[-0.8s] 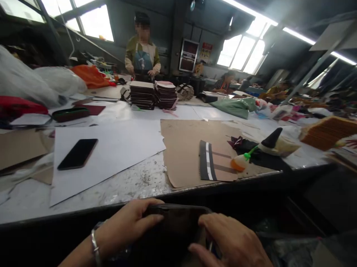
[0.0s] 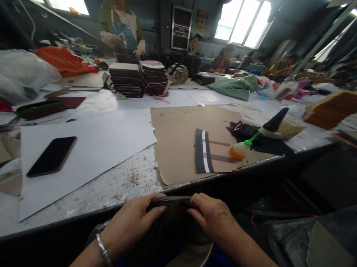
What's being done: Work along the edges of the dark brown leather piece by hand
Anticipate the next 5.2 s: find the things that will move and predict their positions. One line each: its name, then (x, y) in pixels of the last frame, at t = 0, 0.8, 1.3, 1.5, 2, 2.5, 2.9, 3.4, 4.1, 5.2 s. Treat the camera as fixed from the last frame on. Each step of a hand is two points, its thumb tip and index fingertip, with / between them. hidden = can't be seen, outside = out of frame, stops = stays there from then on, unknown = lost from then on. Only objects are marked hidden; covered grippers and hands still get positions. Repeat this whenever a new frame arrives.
dark brown leather bag piece: (172, 232) (164, 224) (160, 230) (160, 230) (162, 234) (159, 242) (155, 238) (156, 239) (158, 243) (143, 240)
left hand: (164, 206)/(170, 195) (161, 202)/(168, 192) (161, 202)/(168, 196) (160, 203)/(166, 197) (160, 202)/(164, 199) (156, 213)/(160, 199) (157, 204)/(162, 198) (156, 206)/(158, 207) (151, 214)/(150, 210) (136, 220)/(141, 209)
right hand: (194, 210)/(194, 209) (180, 206)/(179, 208) (176, 205)/(179, 212) (175, 204)/(178, 211) (172, 202)/(178, 211) (171, 204)/(175, 211) (168, 208)/(172, 217) (168, 204)/(175, 210) (174, 204)/(179, 211) (161, 200)/(162, 202)

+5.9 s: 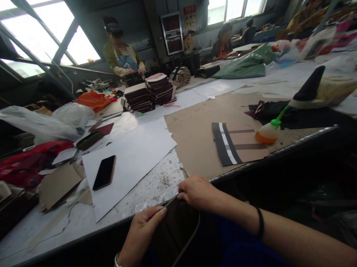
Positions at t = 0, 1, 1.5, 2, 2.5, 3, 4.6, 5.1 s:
left hand: (168, 210)/(171, 213) (173, 209)/(178, 211) (181, 205)/(180, 216) (179, 206)/(179, 216) (181, 207)/(179, 217) (180, 210)/(179, 218) unknown
right hand: (180, 196)/(181, 195) (180, 196)/(181, 196) (184, 197)/(184, 195) (187, 199)/(190, 199) (186, 195)/(188, 195) (186, 199)/(185, 193) unknown

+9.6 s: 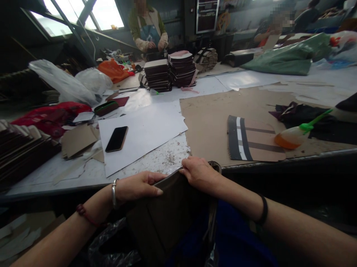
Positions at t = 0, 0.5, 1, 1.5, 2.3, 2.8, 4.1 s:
dark brown leather bag piece: (166, 220) (168, 217) (170, 219) (170, 217) (174, 212) (173, 217) (172, 217)
left hand: (166, 195)/(176, 184) (158, 194)/(170, 186) (155, 189)/(162, 189) (156, 189)/(163, 190) (164, 183)/(160, 191) (167, 186)/(165, 194) (168, 193)/(171, 197)
right hand: (182, 170)/(186, 172) (184, 169)/(188, 172) (185, 170)/(190, 173) (185, 170)/(189, 172) (187, 197)/(193, 200) (187, 176)/(191, 177) (190, 171)/(192, 172)

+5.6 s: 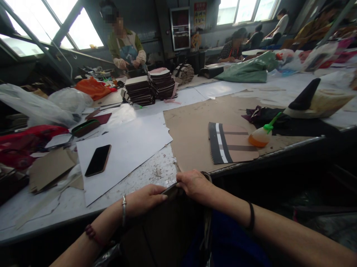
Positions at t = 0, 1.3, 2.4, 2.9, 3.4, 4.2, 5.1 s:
dark brown leather bag piece: (165, 228) (165, 237) hidden hidden (188, 225) (158, 225) (158, 225)
left hand: (171, 199)/(172, 204) (171, 202)/(179, 198) unknown

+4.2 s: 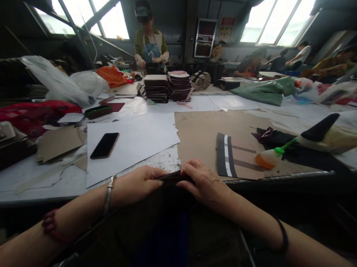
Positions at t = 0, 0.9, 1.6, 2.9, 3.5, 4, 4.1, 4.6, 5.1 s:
dark brown leather bag piece: (162, 222) (161, 223) (155, 224) (145, 214) (145, 206) (145, 204) (145, 204) (148, 205) (149, 205)
left hand: (166, 186)/(179, 186) (170, 191)/(182, 182) (171, 186)/(178, 180) (151, 188)/(162, 181) (152, 177)/(158, 177) (153, 177)/(161, 177) (154, 178)/(161, 177) (156, 178)/(162, 181) (163, 178)/(162, 182)
right hand: (181, 181)/(182, 178) (180, 173)/(184, 175) (172, 182)/(180, 181) (166, 176)/(171, 177) (166, 172)/(169, 177) (167, 173)/(169, 178) (167, 175)/(170, 180) (168, 175)/(174, 181) (169, 182)/(170, 184)

